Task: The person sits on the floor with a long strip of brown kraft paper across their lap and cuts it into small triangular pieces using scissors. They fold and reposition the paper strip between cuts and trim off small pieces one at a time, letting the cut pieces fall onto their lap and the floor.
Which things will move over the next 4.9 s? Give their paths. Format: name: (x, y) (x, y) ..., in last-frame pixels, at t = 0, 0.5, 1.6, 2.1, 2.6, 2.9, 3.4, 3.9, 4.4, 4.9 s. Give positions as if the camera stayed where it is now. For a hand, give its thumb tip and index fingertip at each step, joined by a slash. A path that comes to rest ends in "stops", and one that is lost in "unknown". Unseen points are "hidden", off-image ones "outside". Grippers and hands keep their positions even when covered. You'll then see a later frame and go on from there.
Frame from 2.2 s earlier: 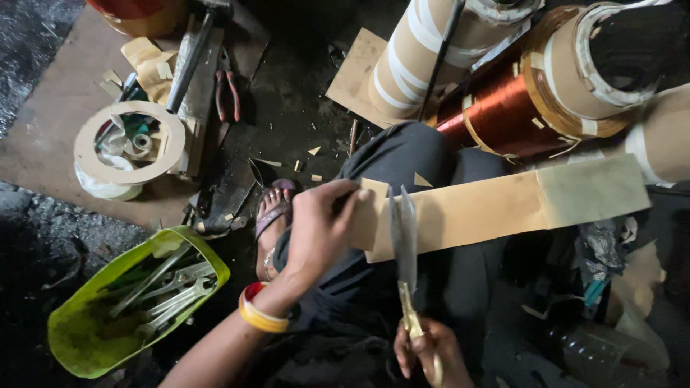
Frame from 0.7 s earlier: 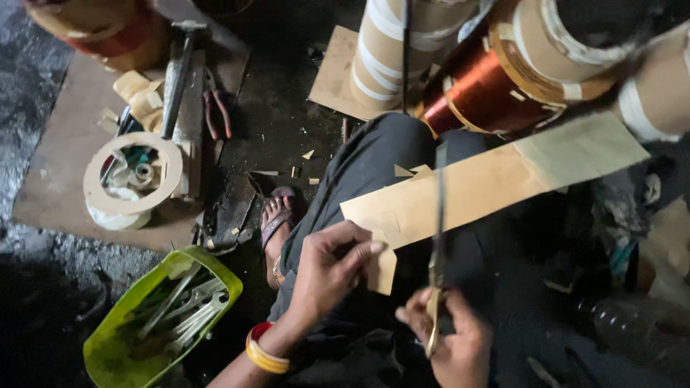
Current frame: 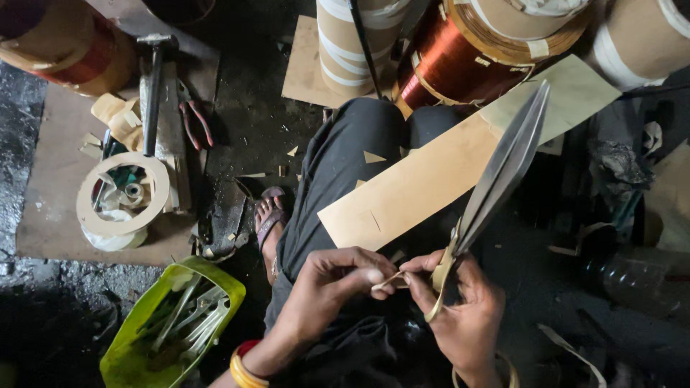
large brass-handled scissors: (466, 224) (472, 238) (399, 253) (398, 252) (403, 248) (444, 231) (464, 203) (498, 201) (536, 239) (415, 253)
small kraft paper piece: (388, 281) (393, 285) (360, 204) (360, 206) (359, 215) (356, 241) (377, 256) (383, 255) (375, 252) (353, 179)
left hand: (378, 273)/(387, 273) (386, 281)/(389, 272) (362, 208)/(357, 196) (361, 209)/(357, 196) (358, 217)/(358, 203) (347, 216)/(363, 221) (375, 251)/(379, 203) (365, 268)/(366, 216) (358, 264)/(365, 243) (345, 187)/(338, 167)
right hand: (408, 273)/(421, 262) (409, 281)/(422, 271) (400, 302)/(401, 306) (395, 296)/(400, 304) (402, 296)/(406, 302) (429, 283)/(431, 282) (396, 255)/(421, 238) (412, 253)/(433, 242) (428, 253)/(449, 250) (440, 304)/(414, 306)

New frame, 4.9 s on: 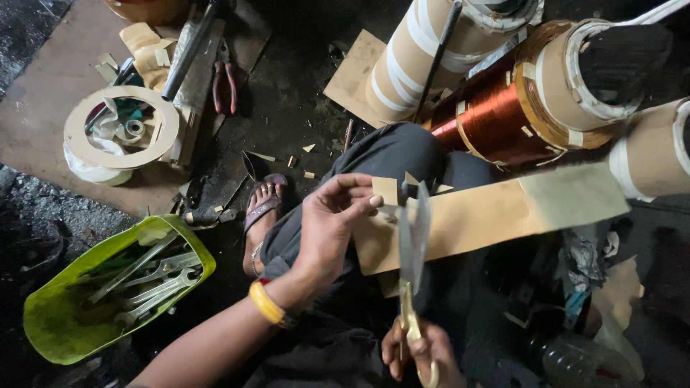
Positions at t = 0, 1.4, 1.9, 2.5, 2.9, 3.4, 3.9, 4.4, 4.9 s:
large brass-handled scissors: (408, 282) (387, 291) (384, 280) (383, 276) (381, 273) (378, 271) (377, 271) (495, 262) (498, 255)
small kraft paper piece: (385, 193) (386, 197) (386, 203) (382, 203) (378, 208) (377, 211) (378, 207) (386, 229) (366, 194)
left hand: (376, 198)/(373, 177) (370, 226)/(366, 228) (372, 234)/(367, 229) (369, 233)/(363, 236) (373, 236)/(364, 246) (370, 239)/(361, 245) (369, 236)/(362, 242) (375, 257)/(372, 258) (342, 232)/(345, 228)
right hand: (421, 339)/(390, 334) (388, 341)/(386, 350) (387, 325)/(379, 332) (388, 324)/(375, 327) (391, 322)/(366, 327) (387, 317)/(361, 329) (381, 331)/(362, 326) (402, 309)/(421, 301) (408, 300)/(424, 295)

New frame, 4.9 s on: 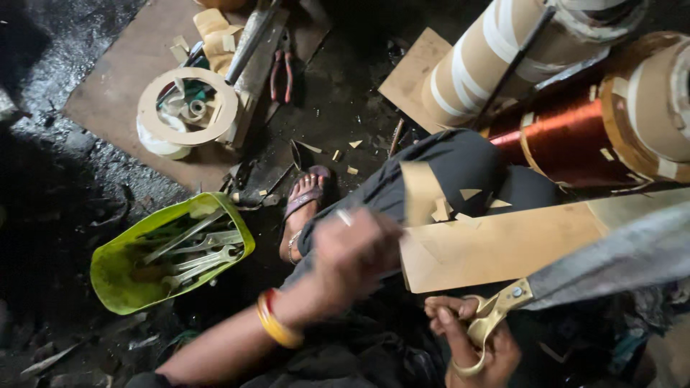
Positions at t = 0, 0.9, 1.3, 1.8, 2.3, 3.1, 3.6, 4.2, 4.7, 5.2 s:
large brass-handled scissors: (550, 282) (494, 291) (481, 289) (439, 330) (429, 312) (427, 303) (427, 299) (427, 294) (426, 290) (408, 275)
long kraft paper strip: (539, 239) (539, 239) (558, 250) (561, 269) (548, 231) (542, 226) (542, 227) (548, 237) (559, 253) (542, 247)
small kraft paper piece: (418, 199) (213, 49) stops
left hand: (387, 235)/(392, 232) (416, 258)/(412, 228) (406, 273)/(414, 253) (428, 204)/(427, 190) (422, 220)/(418, 219) (414, 224)/(410, 212) (417, 227)/(408, 225) (419, 237)/(413, 229) (420, 255)/(417, 249) (393, 264)/(394, 253)
right hand: (442, 312)/(460, 310) (475, 338)/(462, 337) (459, 337)/(447, 336) (436, 378)/(429, 358) (428, 371)/(417, 359) (428, 361)/(415, 354) (419, 353)/(413, 349) (412, 340)/(413, 347) (409, 336)/(409, 342) (398, 329)/(399, 338)

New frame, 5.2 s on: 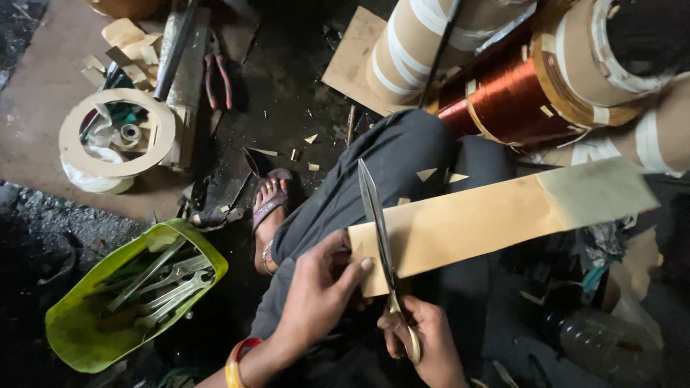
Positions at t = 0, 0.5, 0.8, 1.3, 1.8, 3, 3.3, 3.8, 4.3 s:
large brass-handled scissors: (387, 264) (428, 287) (401, 284) (399, 275) (398, 273) (476, 244) (443, 257) (450, 240) (423, 265)
long kraft paper strip: (505, 219) (508, 286) stops
small kraft paper piece: (365, 259) (363, 212) (375, 231) (377, 240) (380, 252) (397, 285) (390, 297) (390, 293) (363, 209)
left hand: (368, 261)/(367, 249) (353, 208)/(357, 205) (367, 220)/(366, 217) (372, 226)/(371, 217) (373, 240)/(373, 229) (389, 265)/(387, 260) (390, 291)/(392, 286) (387, 293)/(383, 281) (355, 211)/(348, 188)
right hand: (387, 320)/(390, 327) (426, 340)/(411, 338) (410, 336)/(401, 332) (397, 321)/(396, 323) (390, 320)/(394, 323) (411, 282)/(426, 279) (403, 283)/(417, 279) (397, 288)/(409, 284) (416, 323)/(408, 309)

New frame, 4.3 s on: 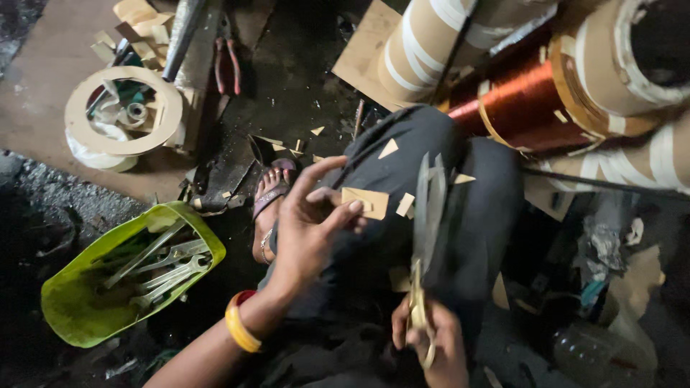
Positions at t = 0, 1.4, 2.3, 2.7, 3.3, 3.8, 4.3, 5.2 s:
large brass-handled scissors: (420, 264) (396, 262) (466, 269) (444, 233) (505, 245) (506, 286) (405, 280) (395, 265)
small kraft paper piece: (364, 203) (379, 228) (386, 269) (383, 265) (399, 264) (384, 265) (386, 178) (395, 185)
left hand: (357, 204)/(351, 180) (379, 230)/(381, 219) (378, 251)/(384, 248) (386, 264)/(393, 217) (378, 264)/(382, 222) (372, 266)/(376, 265) (384, 197)/(377, 165) (385, 216)/(377, 214)
right hand: (410, 321)/(402, 306) (390, 305)/(387, 313) (384, 289)/(423, 274) (394, 278)/(418, 266) (413, 268)/(436, 265) (420, 270)/(443, 273) (415, 333)/(397, 328) (396, 311)/(389, 316)

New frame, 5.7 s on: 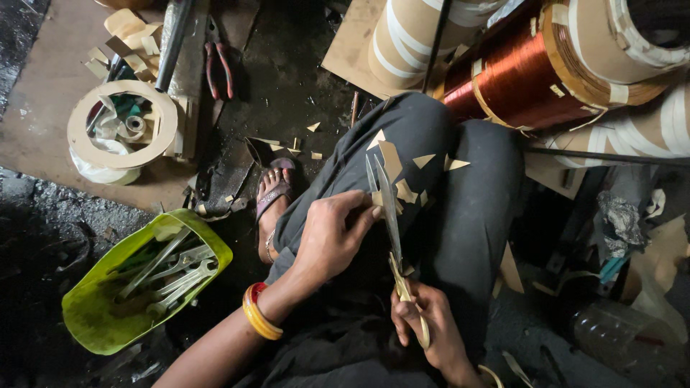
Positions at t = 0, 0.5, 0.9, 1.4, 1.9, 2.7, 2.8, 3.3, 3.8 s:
large brass-handled scissors: (395, 254) (394, 251) (393, 257) (388, 251) (393, 254) (485, 249) (494, 248) (535, 245) outside
long kraft paper strip: (510, 269) (510, 269) (510, 269) (510, 269) (510, 269) (506, 252) (505, 250) (503, 242) (568, 244)
small kraft paper piece: (386, 178) (386, 179) (375, 184) (370, 191) (361, 182) hidden hidden hidden hidden
left hand: (377, 211)/(372, 209) (377, 210)/(371, 209) (376, 215)/(368, 216) (376, 216)/(366, 220) (363, 204)/(356, 216) (143, 48)/(128, 26) (201, 71)/(192, 47) (394, 306)/(420, 287) (520, 198)/(554, 100)
right hand: (398, 298)/(397, 309) (395, 297)/(394, 307) (401, 302)/(376, 304) (395, 294)/(373, 303) (399, 303)/(377, 297) (517, 210)/(527, 220) (510, 208)/(519, 218) (542, 249)/(540, 256) (644, 315)/(675, 324)

